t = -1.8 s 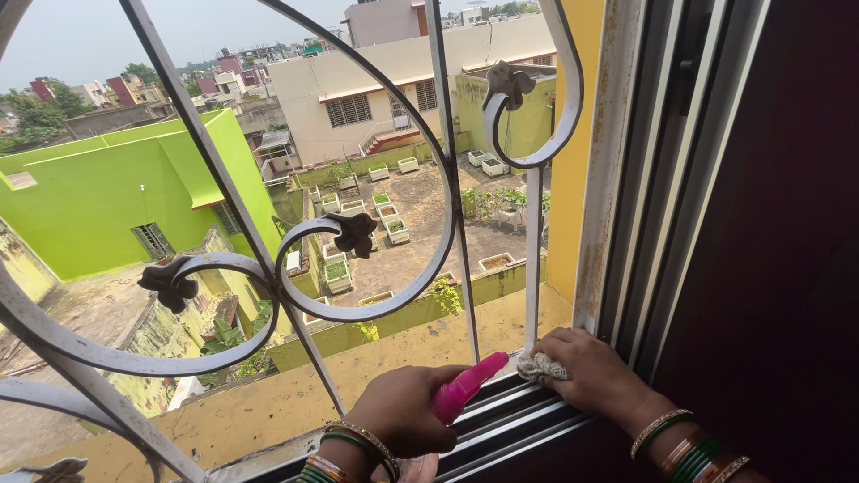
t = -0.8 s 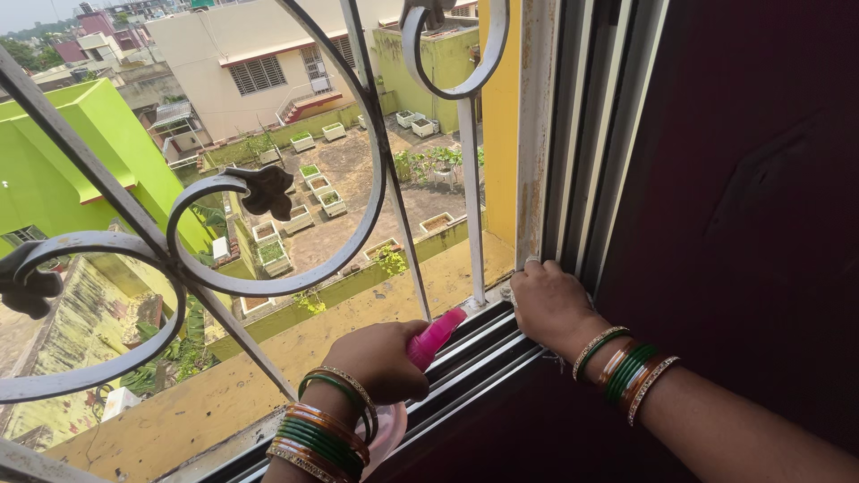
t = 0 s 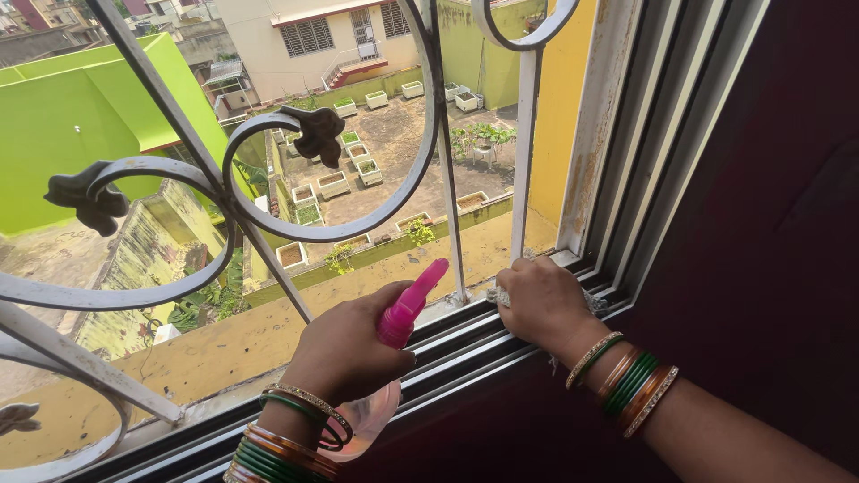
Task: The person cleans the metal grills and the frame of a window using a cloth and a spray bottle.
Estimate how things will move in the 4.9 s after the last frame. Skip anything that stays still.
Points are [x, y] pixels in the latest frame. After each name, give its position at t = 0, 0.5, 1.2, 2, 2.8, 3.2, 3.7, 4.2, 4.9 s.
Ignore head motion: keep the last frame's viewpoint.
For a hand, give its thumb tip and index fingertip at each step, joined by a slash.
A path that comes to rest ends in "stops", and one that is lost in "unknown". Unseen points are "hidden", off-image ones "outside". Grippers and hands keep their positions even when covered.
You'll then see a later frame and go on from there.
pink spray bottle: [387, 356] [367, 359] [348, 362] [312, 380] [278, 400] [275, 395] [272, 394] [271, 395] [223, 418]
off-white cleaning cloth: [517, 295] [519, 298] [480, 310] [430, 333] [416, 341] [375, 356] [400, 332] [389, 338] [402, 336]
left hand: [404, 360]/[413, 287] [389, 355]/[376, 282] [368, 359]/[348, 299] [337, 363]/[313, 348] [298, 378]/[267, 359] [295, 375]/[253, 336] [295, 371]/[253, 347] [295, 373]/[270, 366] [247, 398]/[218, 379]
right hand: [503, 302]/[509, 291] [505, 307]/[494, 298] [468, 318]/[464, 311] [416, 342]/[413, 335] [411, 351]/[392, 338] [361, 365]/[358, 349] [387, 341]/[388, 332] [372, 353]/[369, 334] [392, 352]/[393, 335]

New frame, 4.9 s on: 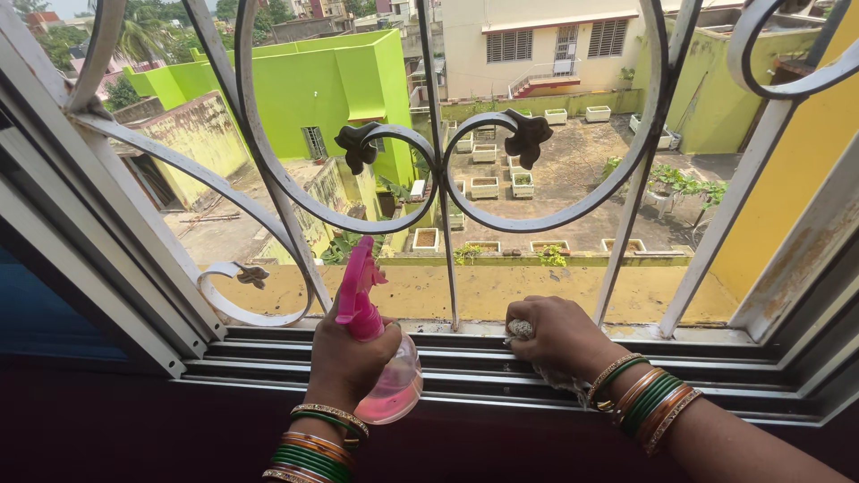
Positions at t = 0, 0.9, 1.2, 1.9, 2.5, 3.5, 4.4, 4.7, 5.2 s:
pink spray bottle: [373, 333] [328, 339] [327, 337] [323, 337] [325, 336] [328, 334] [323, 328] stops
off-white cleaning cloth: [526, 335] [527, 339] [470, 339] [460, 341] [418, 343] [409, 342] [396, 340] [377, 347] [415, 347]
left hand: [394, 326]/[378, 303] [350, 333]/[335, 313] [350, 331]/[337, 317] [349, 332]/[333, 316] [348, 329]/[328, 295] [349, 331]/[335, 316] [341, 320]/[312, 284] [335, 319]/[303, 282] [334, 319]/[298, 283]
right hand: [513, 345]/[518, 332] [516, 345]/[516, 329] [458, 350]/[456, 330] [454, 349]/[455, 325] [414, 354]/[414, 334] [405, 355]/[396, 337] [404, 354]/[377, 334] [367, 361]/[358, 336] [421, 359]/[393, 338]

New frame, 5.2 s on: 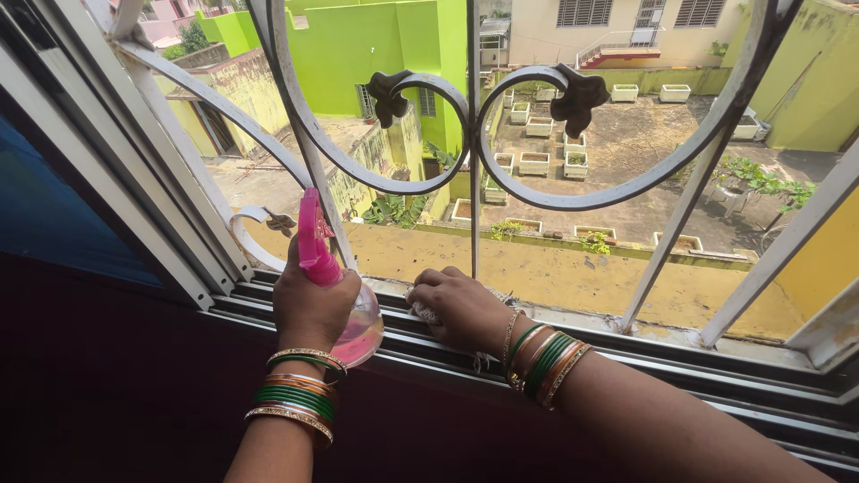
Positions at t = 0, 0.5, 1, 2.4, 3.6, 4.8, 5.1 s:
pink spray bottle: [334, 280] [314, 273] [266, 268] [266, 265] [224, 265] [214, 261] [211, 259]
off-white cleaning cloth: [429, 313] [411, 307] [391, 302] [340, 287] [326, 292] [290, 285] [275, 277]
left hand: [351, 273]/[319, 233] [331, 269]/[302, 234] [281, 261]/[249, 221] [279, 257]/[249, 210] [241, 259]/[212, 211] [232, 252]/[211, 217] [231, 251]/[210, 216]
right hand: [434, 326]/[408, 300] [411, 321]/[396, 292] [386, 315]/[376, 290] [342, 308]/[337, 271] [336, 312]/[319, 273] [299, 307]/[280, 269] [268, 296]/[263, 257]

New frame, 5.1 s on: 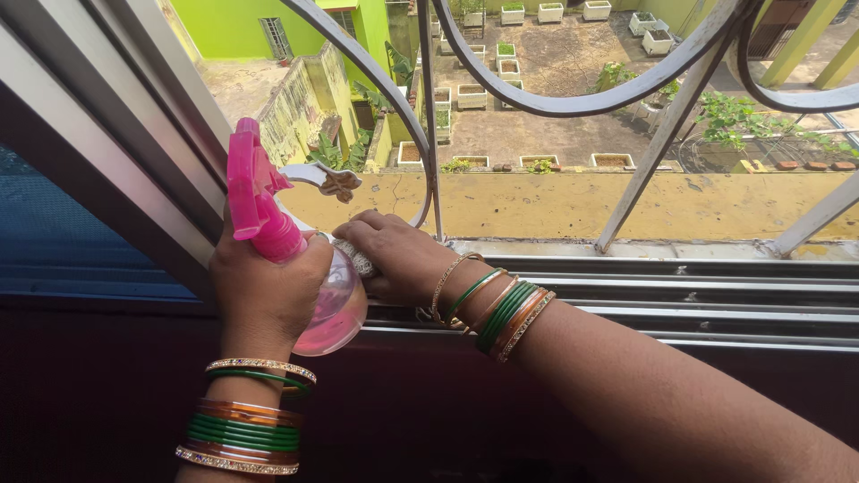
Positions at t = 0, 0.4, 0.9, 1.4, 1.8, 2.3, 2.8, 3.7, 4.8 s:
pink spray bottle: [293, 250] [295, 247] [292, 253] [282, 272] [263, 366] [285, 392] [280, 395] [262, 401] [287, 265]
off-white cleaning cloth: [358, 259] [369, 264] [389, 265] [376, 269] [418, 269] [344, 278] [344, 277] [307, 279] [398, 264]
left hand: [318, 234]/[275, 186] [319, 233]/[274, 181] [314, 237]/[271, 185] [311, 254]/[250, 202] [295, 345]/[270, 269] [327, 344]/[296, 316] [315, 352]/[280, 323] [304, 347]/[267, 302] [315, 228]/[251, 189]
right hand: [355, 285]/[335, 235] [361, 287]/[341, 243] [400, 282]/[370, 255] [394, 288]/[362, 263] [433, 291]/[400, 257] [365, 298]/[325, 260] [349, 296]/[325, 259] [333, 284]/[301, 268] [427, 285]/[381, 278]

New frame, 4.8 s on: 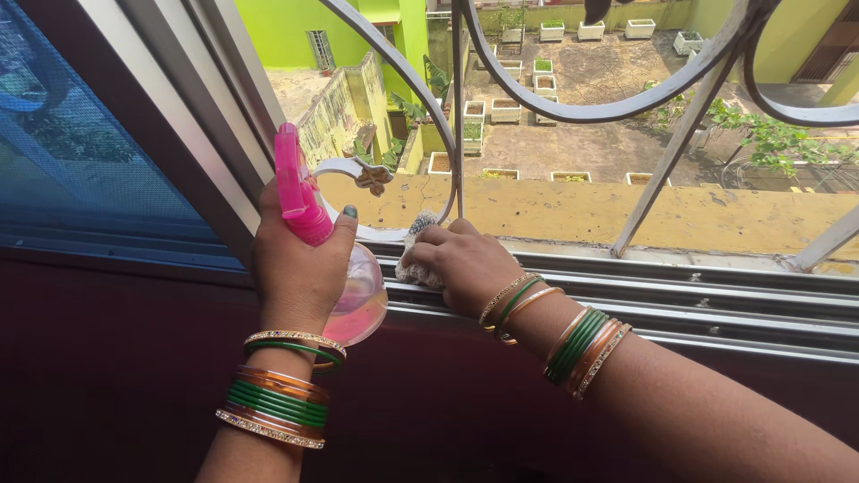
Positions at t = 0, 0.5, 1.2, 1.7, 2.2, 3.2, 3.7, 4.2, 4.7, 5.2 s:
pink spray bottle: [325, 246] [319, 247] [320, 247] [320, 246] [322, 243] [431, 246] [498, 250] [563, 270] [623, 268] [699, 268]
off-white cleaning cloth: [421, 255] [438, 260] [464, 264] [499, 271] [482, 271] [564, 271] [575, 280] [700, 292] [807, 294] [817, 305]
left hand: [352, 214]/[300, 177] [336, 225]/[297, 180] [337, 228]/[295, 181] [339, 226]/[294, 181] [337, 222]/[291, 180] [447, 231]/[409, 177] [517, 237]/[477, 181] [581, 253]/[551, 193] [642, 250]/[617, 190] [720, 251]/[690, 181]
right hand: [447, 276]/[406, 267] [470, 290]/[423, 273] [497, 291]/[448, 277] [525, 287]/[491, 265] [507, 288]/[468, 264] [600, 298]/[546, 276] [612, 303]/[559, 278] [733, 316]/[676, 288] [841, 318]/[772, 288] outside/[791, 295]

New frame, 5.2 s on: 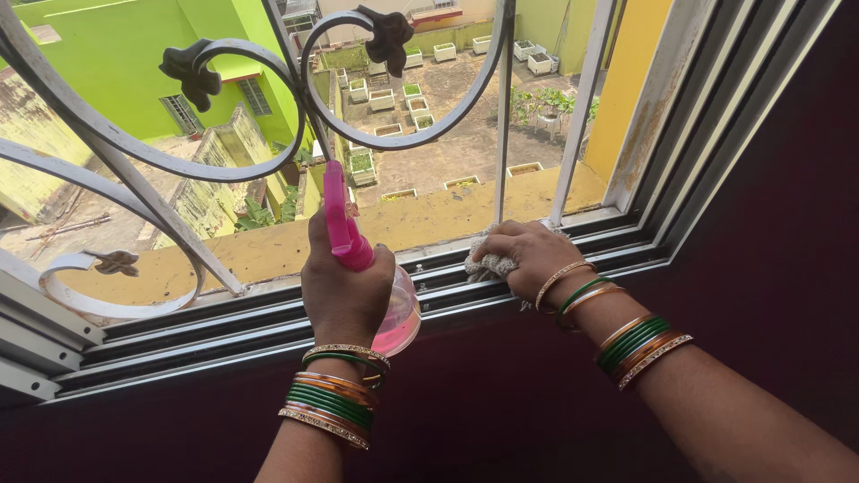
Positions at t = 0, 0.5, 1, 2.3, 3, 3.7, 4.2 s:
pink spray bottle: [368, 267] [380, 259] [396, 250] [455, 258] [505, 263] [471, 277] [361, 272]
off-white cleaning cloth: [491, 264] [503, 260] [534, 252] [616, 257] [647, 271] [535, 283] [576, 275]
left hand: [380, 250]/[338, 204] [392, 241]/[354, 196] [408, 236]/[370, 195] [474, 251]/[465, 184] [542, 278]/[552, 264] [477, 283]/[507, 238] [388, 265]/[373, 231]
right hand: [520, 272]/[477, 262] [530, 273]/[490, 263] [550, 261]/[531, 238] [632, 253]/[628, 220] [653, 275]/[649, 235] [525, 288]/[522, 261] [565, 279]/[559, 257]

